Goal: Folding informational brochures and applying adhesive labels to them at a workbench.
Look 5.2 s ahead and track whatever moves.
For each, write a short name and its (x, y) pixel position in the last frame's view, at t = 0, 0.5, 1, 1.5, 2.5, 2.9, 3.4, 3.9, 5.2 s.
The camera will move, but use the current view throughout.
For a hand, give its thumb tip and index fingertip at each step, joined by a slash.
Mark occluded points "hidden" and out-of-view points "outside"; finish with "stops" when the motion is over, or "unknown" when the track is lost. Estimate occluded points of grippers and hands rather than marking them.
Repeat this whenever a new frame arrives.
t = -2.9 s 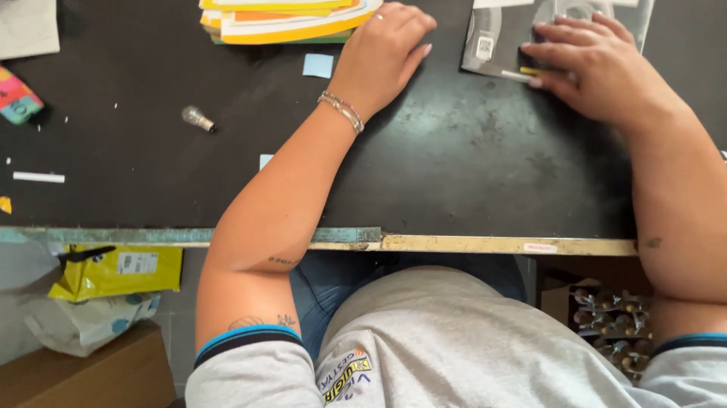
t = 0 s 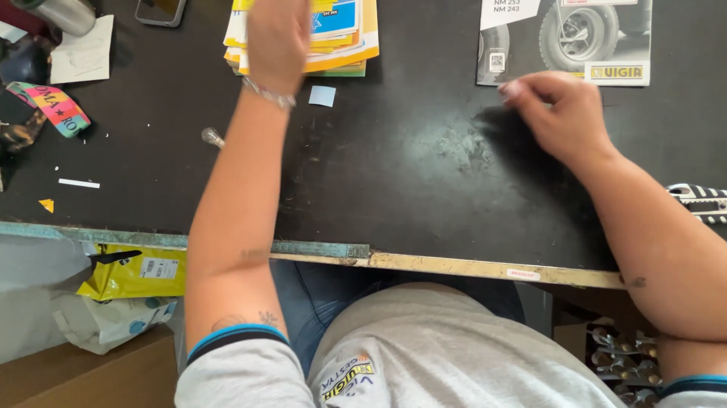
stack of yellow and white flyers: hidden (527, 180) (442, 162) (437, 173) (436, 179) (435, 177) (430, 180) (429, 193) (435, 184)
left hand: outside/(308, 4) (421, 137)/(432, 119) (370, 69)/(409, 69) (410, 129)/(404, 112) (407, 133)/(394, 119) (407, 134)/(408, 112) (411, 127)/(415, 132) (419, 163)/(424, 171) (416, 134)/(413, 127)
right hand: (511, 87)/(507, 95) (518, 132)/(450, 126) (463, 154)/(479, 104) (482, 125)/(499, 109) (486, 119)/(494, 110) (483, 114)/(489, 111) (490, 105)/(487, 113) (469, 150)/(478, 115) (492, 139)/(492, 106)

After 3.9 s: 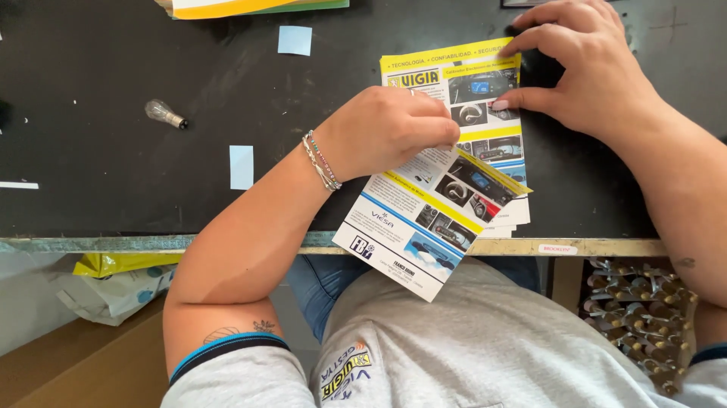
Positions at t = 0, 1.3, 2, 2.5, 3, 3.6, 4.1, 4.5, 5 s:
stack of yellow and white flyers: (449, 164) (455, 151) (453, 145) (454, 140) (459, 148) (455, 151) (450, 148) (447, 149) (444, 157)
left hand: (437, 129)/(444, 140) (429, 87)/(426, 80) (428, 77)/(418, 76) (455, 110)/(466, 106) (447, 118)/(458, 113) (447, 118)/(444, 138) (447, 82)/(448, 96) (426, 85)/(446, 90) (416, 97)/(431, 122)
right hand: (498, 103)/(510, 52) (525, 83)/(529, 37) (521, 51)/(522, 52) (520, 54)/(525, 26) (495, 111)/(503, 30) (506, 74)/(533, 30) (513, 65)/(522, 55) (525, 59)/(517, 45) (497, 114)/(508, 30)

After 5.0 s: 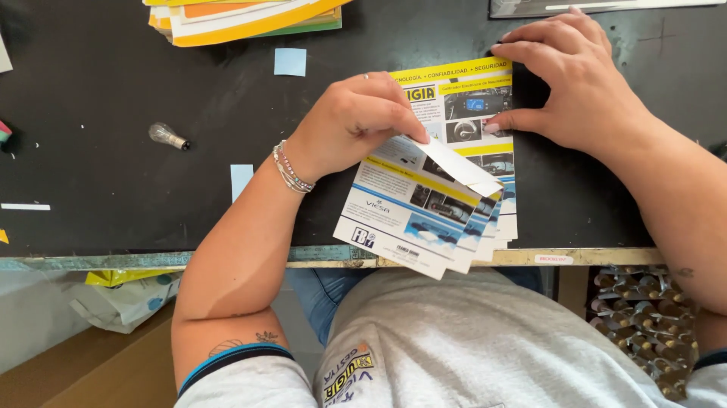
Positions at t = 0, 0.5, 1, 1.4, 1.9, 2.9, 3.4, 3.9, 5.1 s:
stack of yellow and white flyers: (437, 172) (434, 175) (435, 171) (435, 174) (433, 177) (430, 166) (433, 164) (439, 159) (469, 163)
left hand: (407, 117)/(422, 142) (412, 110)/(430, 137) (428, 104)/(427, 112) (409, 111)/(432, 119) (408, 108)/(431, 136) (428, 103)/(433, 110) (419, 101)/(431, 103) (404, 87)/(424, 81) (449, 149)/(424, 103)
right hand: (490, 128)/(497, 47) (494, 97)/(510, 66) (496, 105)/(509, 93) (494, 120)/(501, 43) (494, 99)/(505, 67) (499, 106)/(524, 108) (500, 94)/(518, 97) (506, 129)/(481, 88) (515, 149)/(583, 133)

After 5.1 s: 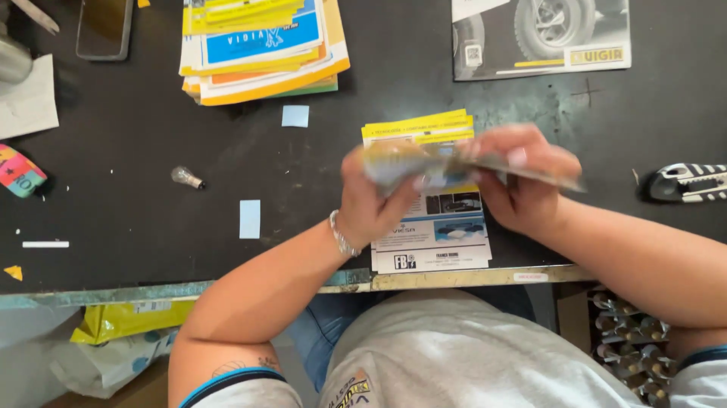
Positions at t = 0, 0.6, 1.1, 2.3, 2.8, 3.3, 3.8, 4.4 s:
stack of yellow and white flyers: (437, 187) (430, 191) (427, 198) (420, 207) (419, 207) (422, 204) stops
left hand: (421, 177)/(399, 142) (380, 163)/(383, 135) (403, 148)/(392, 105) (407, 165)/(407, 170) (404, 160)/(409, 171) (411, 163)/(413, 166) (406, 155)/(413, 162) (424, 157)/(460, 180)
right hand: (473, 177)/(517, 160) (470, 179)/(512, 154) (457, 181)/(457, 156) (463, 165)/(478, 115) (461, 163)/(474, 114) (466, 154)/(482, 117) (453, 167)/(455, 159) (462, 162)/(470, 114)

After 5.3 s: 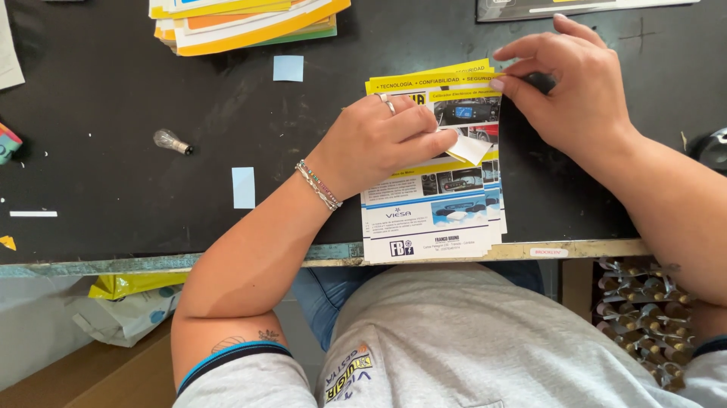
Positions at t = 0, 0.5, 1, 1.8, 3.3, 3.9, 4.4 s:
left hand: (431, 132)/(446, 135) (428, 117)/(428, 136) (445, 141)/(464, 139) (436, 132)/(443, 139) (437, 130)/(443, 141) stops
right hand: (498, 76)/(508, 60) (491, 121)/(488, 119) (480, 118)/(489, 53) (492, 83)/(493, 64) (481, 94)/(495, 70) (481, 100)/(485, 80) (480, 153)/(477, 126)

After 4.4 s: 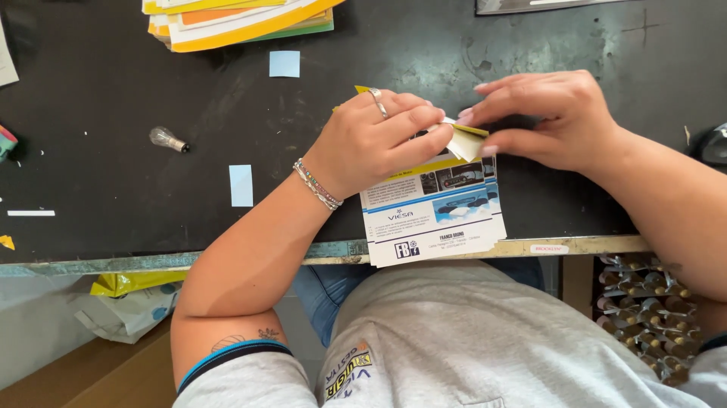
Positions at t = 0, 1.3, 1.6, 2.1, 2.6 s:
stack of yellow and white flyers: (432, 176) (449, 43) (442, 42) (441, 80) (434, 48)
left hand: (440, 124)/(441, 134) (403, 80)/(376, 42) (406, 79)/(383, 38) (399, 105)/(374, 48) (386, 77)/(367, 30)
right hand: (479, 149)/(475, 121) (489, 85)/(507, 46) (482, 92)/(507, 39) (487, 106)/(488, 45) (495, 78)/(505, 36)

